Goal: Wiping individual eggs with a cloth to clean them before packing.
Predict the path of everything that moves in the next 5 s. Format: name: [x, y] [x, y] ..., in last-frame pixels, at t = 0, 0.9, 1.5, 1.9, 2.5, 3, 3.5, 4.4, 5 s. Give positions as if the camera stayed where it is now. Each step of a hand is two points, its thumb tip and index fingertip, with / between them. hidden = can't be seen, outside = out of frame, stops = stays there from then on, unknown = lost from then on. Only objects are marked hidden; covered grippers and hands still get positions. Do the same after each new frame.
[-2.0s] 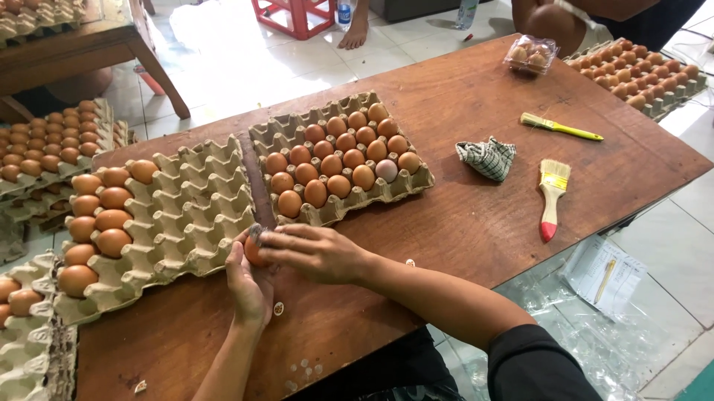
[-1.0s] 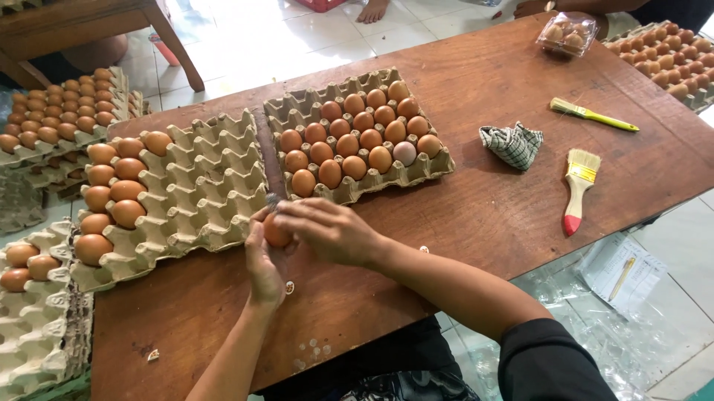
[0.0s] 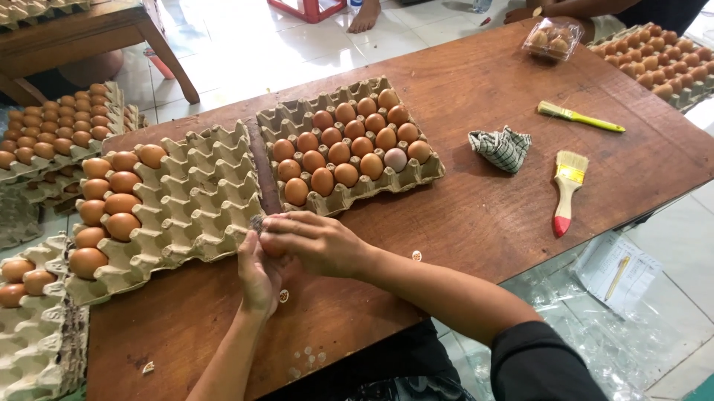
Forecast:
small steel wool scrubber: [258, 224] [264, 219] [264, 222] [256, 230] [254, 244] [254, 229] [260, 215] [260, 222] [263, 217]
left hand: [248, 232]/[282, 218] [239, 235]/[268, 217] [247, 238]/[266, 218] [242, 235]/[266, 215] [239, 233]/[259, 211] [244, 236]/[263, 215] [249, 234]/[274, 216] [238, 234]/[263, 217] [241, 229]/[265, 221]
right hand: [279, 245]/[262, 240] [288, 236]/[265, 236] [287, 238]/[266, 239] [284, 243]/[260, 246] [281, 263]/[263, 270] [285, 249]/[261, 254] [286, 235]/[265, 235] [281, 243]/[262, 242] [281, 242]/[270, 236]

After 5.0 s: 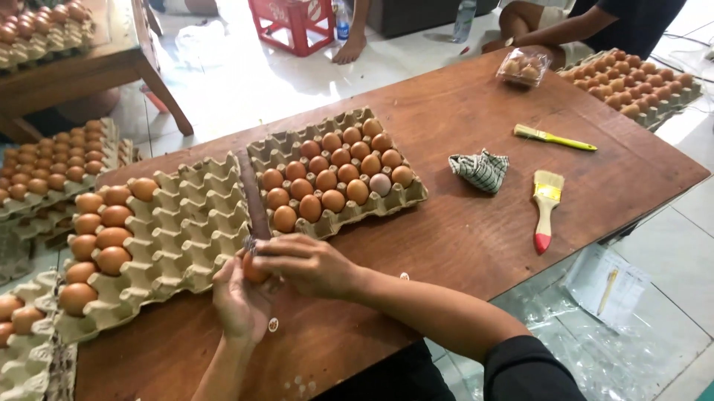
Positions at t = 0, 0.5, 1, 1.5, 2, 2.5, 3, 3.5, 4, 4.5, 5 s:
small steel wool scrubber: [252, 246] [246, 243] [242, 262] [247, 251] [251, 240] [249, 245] [250, 239] [251, 240] [241, 268] [241, 250] [235, 261]
left hand: [231, 259]/[255, 250] [238, 260]/[258, 253] [220, 262]/[245, 241] [221, 262]/[248, 243] [228, 259]/[249, 247] [227, 261]/[257, 245] [232, 261]/[255, 246] [240, 260]/[258, 249] [237, 257]/[253, 241] [245, 248]/[260, 235] [230, 252]/[252, 241]
right hand: [270, 270]/[259, 265] [265, 270]/[253, 257] [267, 280]/[250, 280] [269, 274]/[250, 272] [271, 264]/[255, 259] [267, 275]/[256, 264] [274, 263]/[255, 255] [279, 259]/[257, 254] [270, 279]/[245, 288] [264, 268]/[235, 273] [260, 278]/[237, 284]

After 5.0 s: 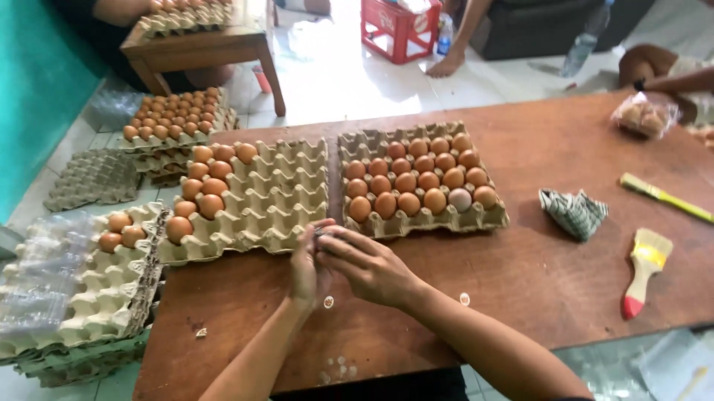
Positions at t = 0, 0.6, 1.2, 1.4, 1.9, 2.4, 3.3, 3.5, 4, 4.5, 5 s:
small steel wool scrubber: [320, 235] [320, 232] [331, 216] [326, 233] [327, 229] [325, 230] [323, 247] [328, 238] [332, 230] [330, 235] [324, 247]
left hand: [308, 227]/[328, 222] [314, 229]/[321, 223] [314, 230]/[328, 224] [308, 230]/[321, 220] [299, 233]/[321, 222] [302, 237]/[324, 225] [303, 248]/[314, 223] [308, 248]/[316, 221] [286, 239]/[310, 214] [296, 226]/[327, 222] [301, 229]/[323, 227]
right hand: [338, 257]/[316, 256] [344, 253]/[324, 247] [348, 237]/[334, 227] [344, 254]/[324, 251] [341, 248]/[327, 246] [340, 244]/[333, 248] [330, 260]/[329, 237] [341, 240]/[340, 215] [339, 240]/[332, 220] [345, 247]/[328, 231] [344, 265]/[326, 255]

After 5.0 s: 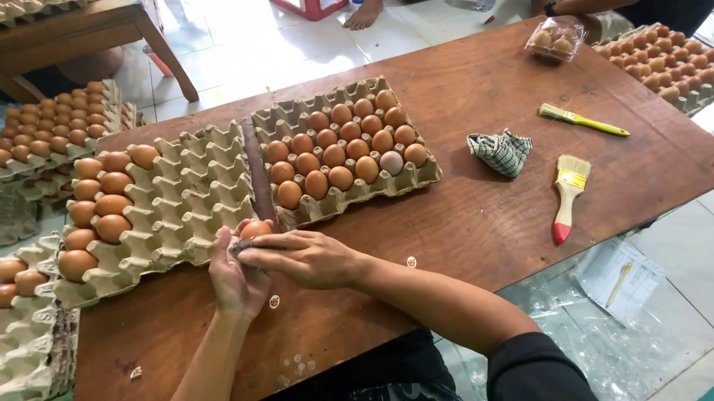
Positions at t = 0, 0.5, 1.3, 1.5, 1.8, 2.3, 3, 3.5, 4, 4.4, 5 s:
small steel wool scrubber: [242, 247] [260, 230] [245, 215] [231, 241] [232, 243] [255, 228] [257, 231] [237, 235] [244, 214] [253, 214] [236, 246]
left hand: [222, 228]/[249, 220] [237, 224]/[254, 221] [235, 224]/[248, 209] [229, 230]/[245, 212] [206, 235]/[248, 213] [221, 250]/[235, 220] [220, 246]/[239, 215] [229, 230]/[245, 214] [244, 229]/[251, 218] [238, 232]/[251, 219] [233, 232]/[251, 215]
right hand: [271, 261]/[246, 256] [267, 233]/[252, 217] [260, 243]/[250, 230] [253, 258]/[242, 260] [254, 257]/[240, 264] [264, 229]/[258, 195] [263, 242]/[252, 216] [256, 254]/[245, 254] [268, 237]/[247, 234] [274, 235]/[253, 232] [264, 256]/[240, 264]

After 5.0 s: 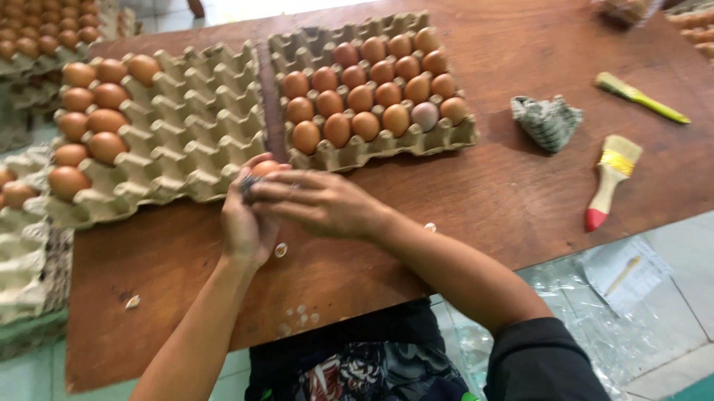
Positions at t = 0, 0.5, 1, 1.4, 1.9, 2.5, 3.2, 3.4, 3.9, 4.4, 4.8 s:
small steel wool scrubber: [250, 188] [259, 157] [261, 159] [262, 176] [264, 168] [258, 173] [252, 179] [246, 162] [257, 164] [256, 152] [257, 153]
left hand: [244, 171]/[265, 155] [249, 166]/[269, 151] [261, 165]/[275, 155] [249, 167]/[270, 162] [245, 171]/[265, 166] [250, 167]/[264, 156] [253, 162]/[265, 149] [260, 166]/[278, 160] [241, 162]/[264, 155] [251, 162]/[265, 154] [256, 170]/[267, 154]
right hand: [280, 204]/[254, 209] [275, 196]/[265, 176] [281, 190]/[264, 190] [290, 199]/[268, 200] [292, 194]/[267, 191] [284, 195]/[259, 195] [270, 204]/[253, 201] [272, 187]/[255, 179] [281, 192]/[258, 186] [279, 177]/[260, 165] [280, 179]/[260, 171]

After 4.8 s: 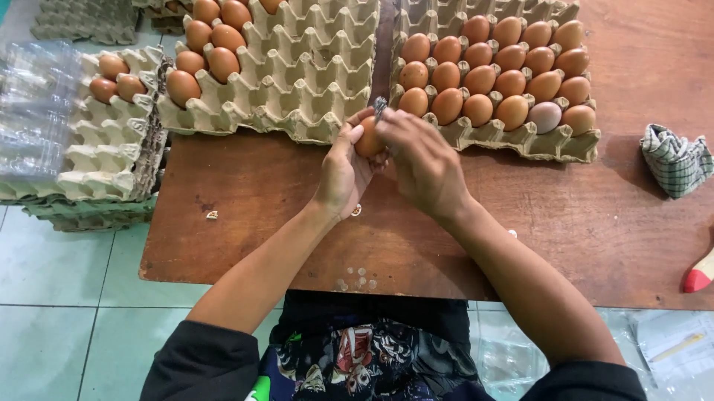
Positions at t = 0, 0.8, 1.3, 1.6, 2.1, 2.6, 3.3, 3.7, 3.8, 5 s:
small steel wool scrubber: [380, 108] [380, 114] [359, 130] [370, 125] [381, 124] [386, 126] [364, 137] [370, 123] [370, 124] [367, 137]
left hand: [357, 126]/[370, 113] [344, 150]/[362, 90] [326, 126]/[364, 95] [320, 127]/[359, 102] [332, 137]/[357, 111] [326, 131]/[354, 110] [346, 107]/[370, 104] [351, 115]/[375, 120] [352, 120]/[369, 118] [356, 121]/[364, 114]
right hand: [393, 142]/[377, 128] [403, 142]/[383, 134] [373, 168]/[363, 165] [380, 156]/[369, 146] [391, 142]/[391, 110] [389, 145]/[384, 116] [377, 166]/[357, 156] [387, 152]/[367, 143] [383, 156]/[364, 151] [383, 172]/[362, 167]

